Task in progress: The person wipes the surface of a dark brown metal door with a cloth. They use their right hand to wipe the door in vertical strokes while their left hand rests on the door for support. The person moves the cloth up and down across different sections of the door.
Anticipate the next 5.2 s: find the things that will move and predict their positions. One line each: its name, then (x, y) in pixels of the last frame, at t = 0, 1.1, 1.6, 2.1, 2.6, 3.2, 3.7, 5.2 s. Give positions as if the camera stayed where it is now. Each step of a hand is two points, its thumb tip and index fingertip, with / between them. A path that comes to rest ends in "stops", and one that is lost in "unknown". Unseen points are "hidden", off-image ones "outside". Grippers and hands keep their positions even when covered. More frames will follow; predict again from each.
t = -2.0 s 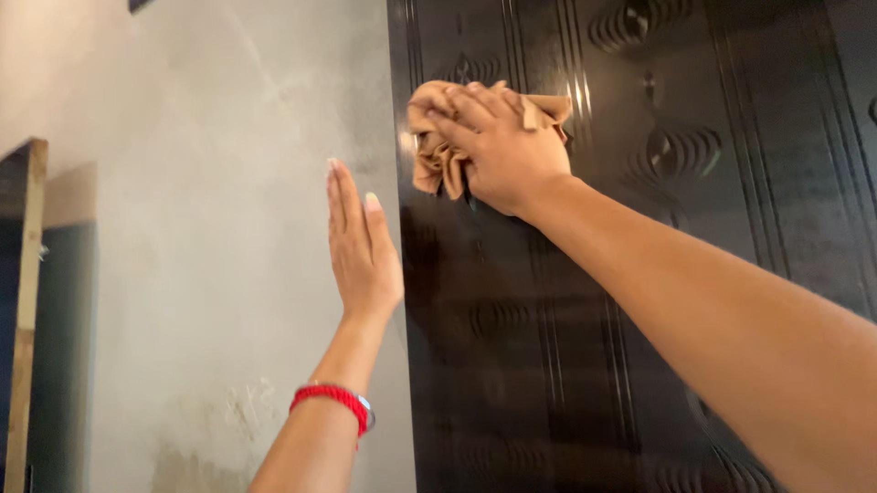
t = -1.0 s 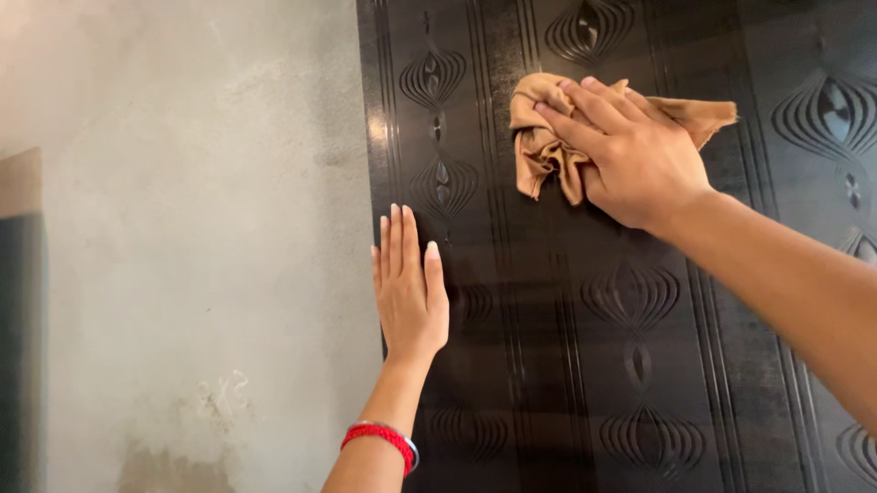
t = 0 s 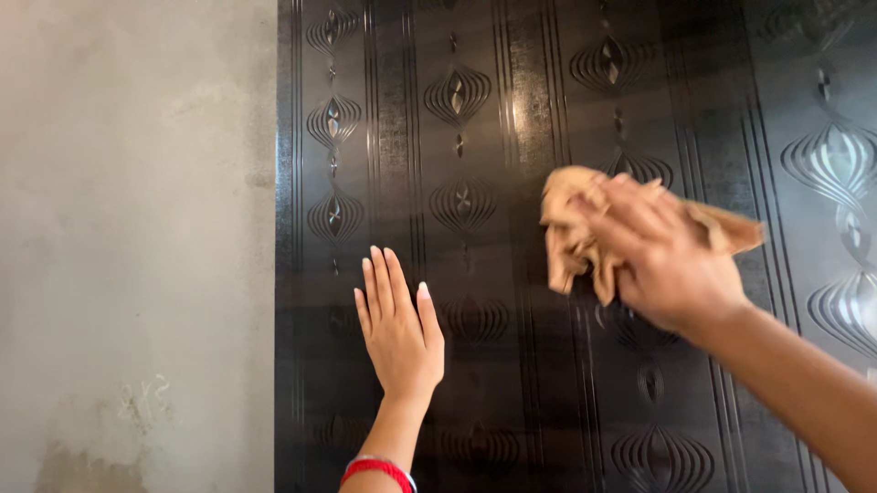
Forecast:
tan cloth: (619, 230) (645, 326) (539, 383) (625, 282) (554, 435) (661, 392) (519, 326) (334, 209)
left hand: (422, 288)/(385, 250) (443, 315)/(399, 270) (429, 333)/(404, 284) (424, 352)/(410, 300) (428, 388)/(418, 334) (430, 427)/(426, 370) (416, 337)/(416, 281) (270, 140)/(265, 121)
right hand: (612, 263)/(567, 213) (644, 364)/(602, 314) (514, 434)/(499, 361) (628, 308)/(622, 257) (555, 453)/(542, 418) (644, 420)/(649, 375) (525, 338)/(465, 300) (323, 224)/(289, 179)

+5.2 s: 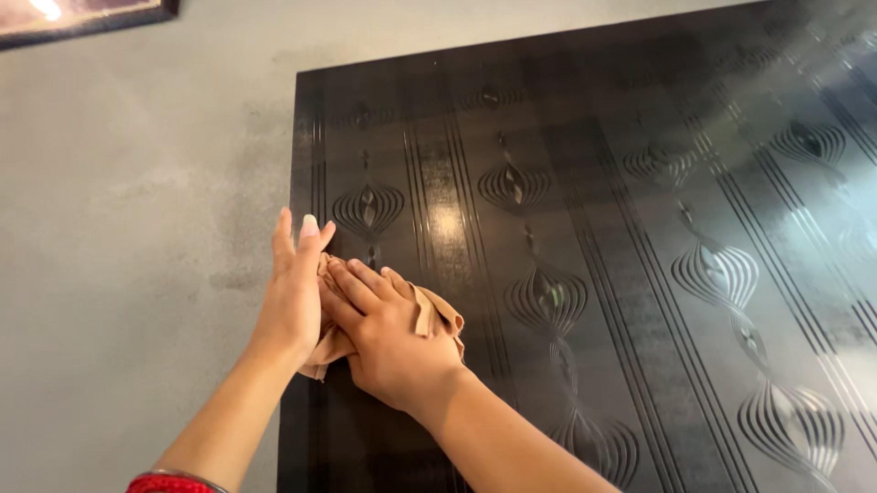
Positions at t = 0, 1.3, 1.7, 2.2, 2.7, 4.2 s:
tan cloth: (377, 315) (790, 146) (754, 230) outside (804, 155) (502, 173)
left hand: (313, 224)/(285, 206) (586, 199)/(540, 168) (609, 191)/(553, 170) (621, 187)/(563, 161) (626, 189)/(568, 160) (458, 113)/(428, 111)
right hand: (357, 335)/(321, 277) (765, 164)/(763, 108) (748, 247)/(724, 191) outside (774, 170)/(764, 125) (475, 196)/(453, 164)

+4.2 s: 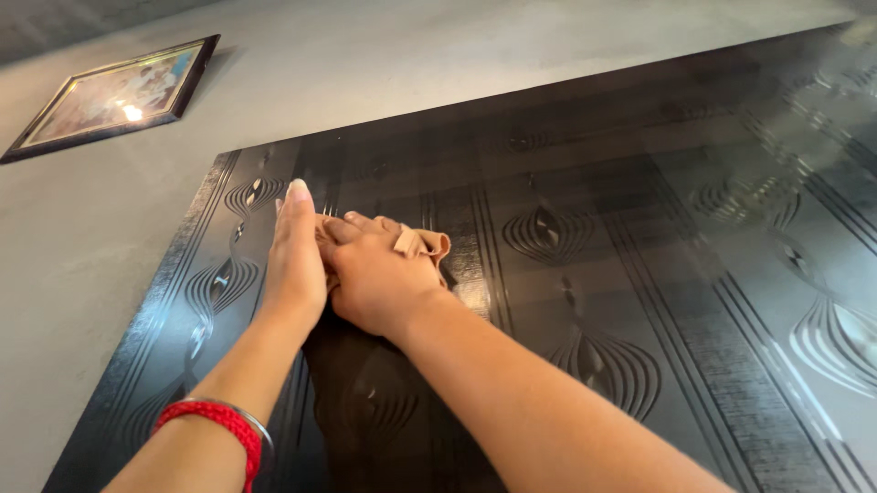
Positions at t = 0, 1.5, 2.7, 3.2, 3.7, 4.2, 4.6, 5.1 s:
tan cloth: (377, 251) (851, 187) (817, 341) outside outside outside outside outside
left hand: (293, 187)/(301, 187) (495, 246)/(442, 207) (540, 343)/(489, 278) (670, 287)/(583, 250) (652, 289)/(568, 253) (742, 278)/(645, 238) (769, 296)/(671, 242) (799, 322)/(710, 250)
right hand: (334, 276)/(317, 241) (817, 195)/(811, 176) (790, 366)/(748, 276) (862, 243)/(816, 171) outside outside outside outside

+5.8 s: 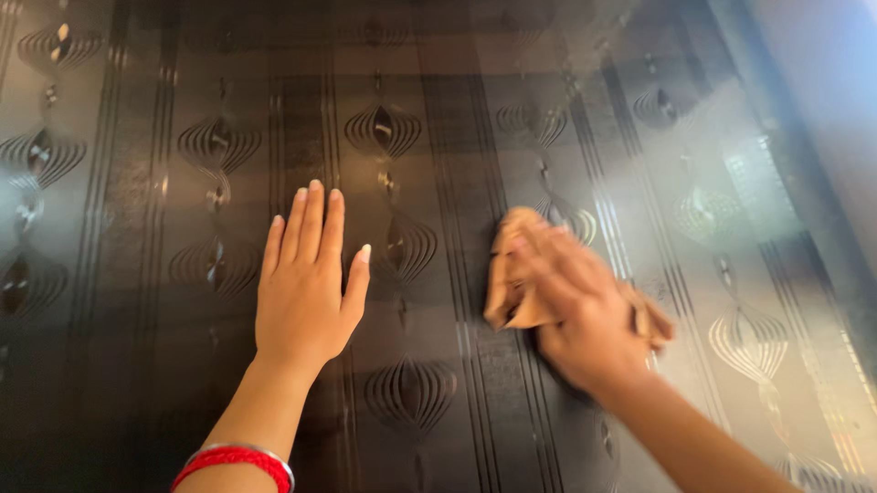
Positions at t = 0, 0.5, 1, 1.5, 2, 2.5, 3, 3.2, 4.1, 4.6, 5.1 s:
tan cloth: (555, 279) (785, 294) (601, 387) (702, 329) (825, 416) outside (664, 285) (551, 284) (614, 146) (407, 191) (600, 76)
left hand: (363, 252)/(333, 193) (346, 287)/(329, 226) (372, 308)/(341, 244) (367, 345)/(358, 270) (364, 341)/(361, 271) (374, 336)/(356, 273) (378, 338)/(354, 271) (376, 316)/(340, 253) (339, 175)/(281, 133) (339, 172)/(284, 134) (389, 144)/(327, 104)
right hand: (553, 306)/(522, 240) (762, 304)/(775, 255) (577, 406)/(572, 344) (685, 352)/(676, 286) (783, 424)/(793, 391) outside/(510, 452) (628, 293)/(638, 222) (529, 314)/(512, 245) (587, 160)/(589, 94) (392, 211)/(369, 143) (577, 89)/(574, 37)

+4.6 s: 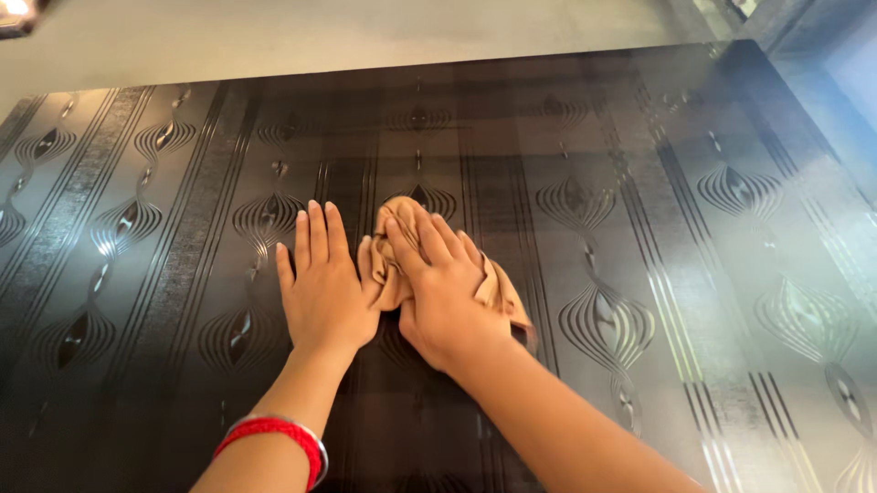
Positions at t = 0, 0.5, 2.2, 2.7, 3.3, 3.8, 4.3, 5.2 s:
tan cloth: (432, 267) (648, 154) hidden (788, 404) (397, 437) (447, 295) outside outside
left hand: (370, 244)/(323, 208) (421, 219)/(366, 182) (392, 350)/(384, 284) (393, 363)/(383, 292) (293, 406)/(294, 330) (228, 390)/(222, 316) (209, 451)/(215, 371) outside/(215, 459)
right hand: (415, 287)/(396, 219) (622, 168)/(617, 117) unknown

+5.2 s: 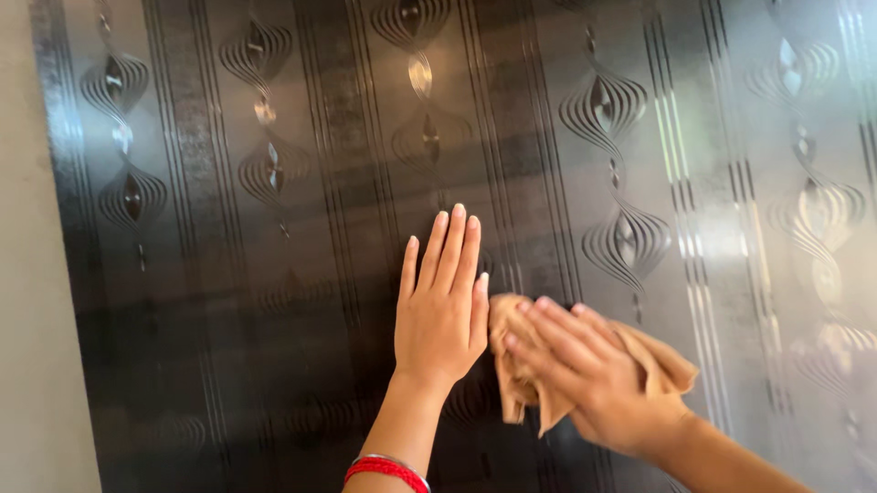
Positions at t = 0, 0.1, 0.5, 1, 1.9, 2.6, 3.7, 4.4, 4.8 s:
tan cloth: (573, 363) (581, 408) (692, 323) (601, 490) (807, 366) (778, 317) outside (733, 467) (605, 432)
left hand: (482, 282)/(473, 221) (498, 304)/(488, 243) (519, 341)/(512, 281) (519, 337)/(520, 282) (467, 374)/(438, 316) (468, 380)/(439, 322) (466, 400)/(438, 342) (508, 412)/(481, 349) (503, 431)/(479, 362)
right hand: (560, 384)/(515, 335) (568, 430)/(519, 386) (666, 359)/(631, 306) outside/(540, 474) (746, 370)/(784, 304) (750, 335)/(755, 269) outside (697, 473)/(717, 417) (579, 451)/(564, 386)

